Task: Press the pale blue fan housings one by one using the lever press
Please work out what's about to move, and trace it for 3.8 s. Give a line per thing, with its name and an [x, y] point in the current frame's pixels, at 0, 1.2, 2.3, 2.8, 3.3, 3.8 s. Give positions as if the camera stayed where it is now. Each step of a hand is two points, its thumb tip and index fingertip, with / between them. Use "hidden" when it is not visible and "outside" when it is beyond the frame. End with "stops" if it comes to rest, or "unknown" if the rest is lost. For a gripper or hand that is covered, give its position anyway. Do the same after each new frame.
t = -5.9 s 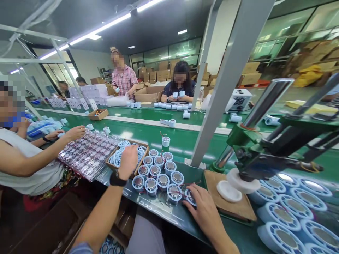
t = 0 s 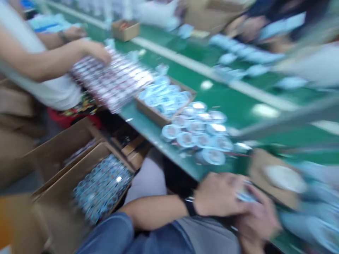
pale blue fan housing: [246, 199] [323, 175] outside outside outside outside
pale blue plastic ring: hidden hidden hidden [218, 96] [235, 185] [235, 185]
left hand: [258, 214]/[250, 186] [313, 191]/[320, 154] [178, 92]/[182, 92] [223, 101]/[219, 100] [222, 184]/[232, 186] [226, 188]/[237, 182]

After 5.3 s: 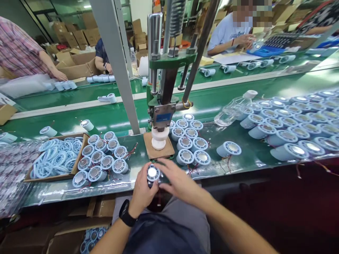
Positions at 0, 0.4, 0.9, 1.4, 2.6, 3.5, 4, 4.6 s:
press lever with red knob: [200, 46] [197, 35] [247, 87] hidden [201, 33] stops
pale blue fan housing: [120, 167] [120, 167] [120, 167] [120, 167] [120, 167] [171, 169] [150, 172] [150, 173]
pale blue fan housing: [153, 175] [150, 143] [158, 138] [159, 140] hidden [228, 152] stops
pale blue plastic ring: hidden hidden hidden hidden hidden [136, 173] [150, 170] [149, 171]
left hand: [154, 179]/[151, 163] [154, 147]/[150, 134] [164, 147]/[157, 128] [149, 157]/[144, 139] [63, 160]/[63, 156] [138, 178]/[137, 163] [149, 177]/[150, 158] [149, 177]/[148, 160]
right hand: [162, 174]/[154, 158] outside unknown

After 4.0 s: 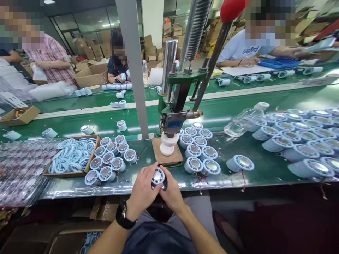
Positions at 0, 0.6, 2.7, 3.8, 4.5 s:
pale blue fan housing: [158, 178] [157, 178] [167, 148] [239, 168] [242, 166]
pale blue fan housing: hidden hidden [135, 149] [145, 166] [161, 174]
left hand: [157, 183]/[159, 164] [157, 182]/[157, 165] [138, 150]/[133, 146] [82, 154]/[74, 160] [137, 177]/[137, 184]
right hand: [160, 183]/[158, 167] [159, 183]/[161, 163] [198, 103]/[220, 72] [214, 169]/[222, 158] [158, 182]/[153, 172]

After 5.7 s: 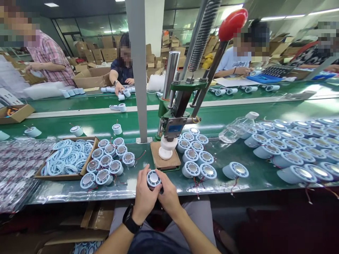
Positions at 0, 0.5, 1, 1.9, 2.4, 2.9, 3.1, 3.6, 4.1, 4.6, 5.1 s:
press lever with red knob: [213, 69] [206, 76] [260, 136] [236, 153] [212, 71] stops
pale blue fan housing: [154, 180] [160, 151] [168, 149] [167, 146] [171, 152] [166, 147] [169, 150] [199, 156] [238, 165] stops
pale blue fan housing: [117, 129] [117, 129] [117, 129] [117, 129] [117, 129] [133, 125] [140, 172] [143, 166] [143, 166] [157, 179] [163, 180]
pale blue plastic ring: hidden hidden hidden hidden hidden hidden hidden hidden hidden [132, 181] [145, 178]
left hand: [156, 184]/[150, 167] [166, 154]/[161, 143] [171, 155]/[164, 139] [170, 155]/[154, 137] [120, 125]/[120, 115] [134, 128]/[132, 125] [141, 171]/[137, 166] [126, 162]/[127, 153] [70, 156]/[67, 158] [126, 185]/[130, 183] [146, 186]/[142, 164]
right hand: [156, 185]/[154, 170] [233, 8]/[223, 7] unknown

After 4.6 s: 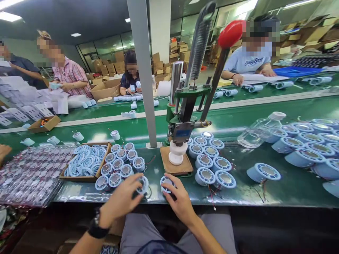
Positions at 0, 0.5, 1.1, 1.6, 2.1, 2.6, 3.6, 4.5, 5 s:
press lever with red knob: [216, 76] [216, 76] [216, 76] [216, 76] [216, 76] [216, 76] [216, 76] [221, 167] [212, 87]
pale blue fan housing: [167, 185] [173, 187] [170, 187] [164, 186] [164, 186] [164, 187] [163, 161] [177, 155] [177, 155]
pale blue fan housing: [115, 135] [115, 135] [115, 135] [115, 135] [115, 135] [115, 135] [115, 135] [115, 135] [143, 136]
pale blue plastic ring: [142, 186] [155, 183] [155, 179] [164, 185] [164, 184] [165, 185] hidden hidden hidden
left hand: [137, 190]/[140, 188] [156, 193]/[152, 169] [157, 185]/[151, 165] [164, 192]/[162, 178] [165, 192]/[162, 176] [167, 193]/[163, 176] [169, 167]/[165, 156] [128, 139]/[123, 129] [148, 134]/[145, 133]
right hand: [166, 191]/[161, 187] [171, 191]/[169, 182] [167, 190]/[171, 176] [162, 188]/[169, 174] [162, 189]/[167, 172] [166, 191]/[167, 173] [211, 98]/[214, 74] [252, 187]/[219, 179] [224, 28]/[214, 39]

